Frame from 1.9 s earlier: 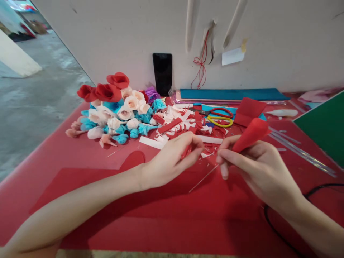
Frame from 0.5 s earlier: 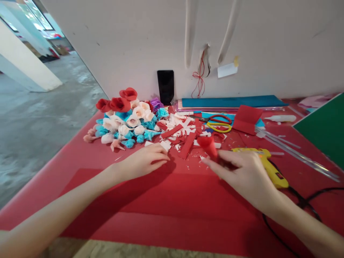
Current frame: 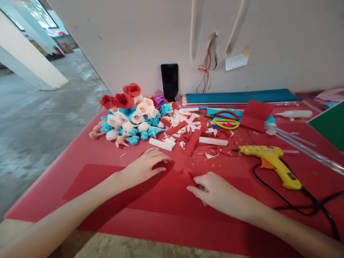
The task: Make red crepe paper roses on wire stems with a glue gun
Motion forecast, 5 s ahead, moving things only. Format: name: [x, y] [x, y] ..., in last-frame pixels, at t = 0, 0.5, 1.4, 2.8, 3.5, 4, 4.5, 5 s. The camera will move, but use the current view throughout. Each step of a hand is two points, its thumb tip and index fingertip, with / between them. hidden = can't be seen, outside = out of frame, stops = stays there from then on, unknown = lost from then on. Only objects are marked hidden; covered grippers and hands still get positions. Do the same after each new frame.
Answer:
red crepe paper rose on wire stem: [187, 178] [187, 178] [187, 176] [182, 183] [211, 153] [273, 137] [244, 153] [245, 155]
red crepe paper petal: hidden hidden [171, 169] [159, 158] [190, 169] [208, 133] [222, 143] [224, 160]
left hand: [166, 167]/[170, 164] [164, 167]/[165, 170] [163, 166]/[167, 169] [154, 151]/[160, 151] [185, 160]/[190, 160] [217, 137]/[225, 145] [231, 154]/[248, 183] [238, 166]/[256, 180]
right hand: [189, 187]/[203, 197] [190, 188]/[203, 196] [188, 185]/[200, 195] [192, 184]/[189, 187] [201, 168]/[200, 167] [241, 160]/[235, 160] [236, 170]/[243, 194] [235, 173]/[223, 184]

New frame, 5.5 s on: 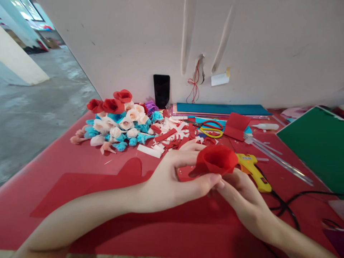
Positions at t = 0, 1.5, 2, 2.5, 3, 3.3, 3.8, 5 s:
red crepe paper rose on wire stem: [219, 161] [206, 163] [203, 180] [207, 185] [207, 187] [209, 190] [205, 183] [184, 186]
red crepe paper petal: [202, 168] [216, 173] [207, 186] [210, 189] [209, 191] [210, 193] [205, 187] [186, 189]
left hand: [217, 176]/[224, 178] [204, 174]/[211, 172] [213, 195]/[220, 180] [209, 190]/[211, 187] [208, 189]/[215, 185] [209, 192]/[215, 188] [208, 190]/[211, 192] [184, 184]/[186, 186]
right hand: [212, 181]/[204, 190] [218, 182]/[228, 206] [218, 192]/[238, 204] [221, 190]/[248, 197] [220, 192]/[243, 200] [221, 192]/[238, 201] [221, 195]/[219, 195] [250, 164]/[252, 161]

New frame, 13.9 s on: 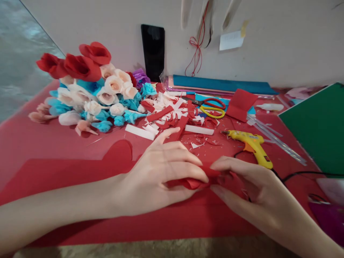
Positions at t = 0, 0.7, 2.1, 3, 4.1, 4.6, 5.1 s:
red crepe paper rose on wire stem: [200, 177] [196, 161] [185, 167] [188, 172] [186, 170] [185, 167] [187, 174]
red crepe paper petal: [203, 176] [206, 164] [192, 170] [194, 175] [192, 172] [191, 170] [192, 176]
left hand: [201, 183]/[205, 183] [206, 184]/[206, 159] [204, 188]/[204, 175] [206, 197]/[214, 184] [206, 189]/[209, 173] [201, 182]/[209, 170] [204, 190]/[214, 172]
right hand: [216, 185]/[213, 175] [215, 176]/[214, 177] [242, 183]/[236, 183] [226, 185]/[218, 185] [242, 138]/[242, 150] [228, 142]/[232, 114] [209, 184]/[208, 192]

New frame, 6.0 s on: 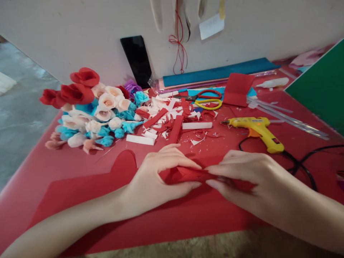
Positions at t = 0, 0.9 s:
red crepe paper rose on wire stem: [185, 175] [186, 164]
red crepe paper petal: [189, 175] [189, 164]
left hand: [196, 184]/[202, 171] [190, 167]/[193, 161]
right hand: [215, 181]/[209, 186] [258, 129]/[260, 125]

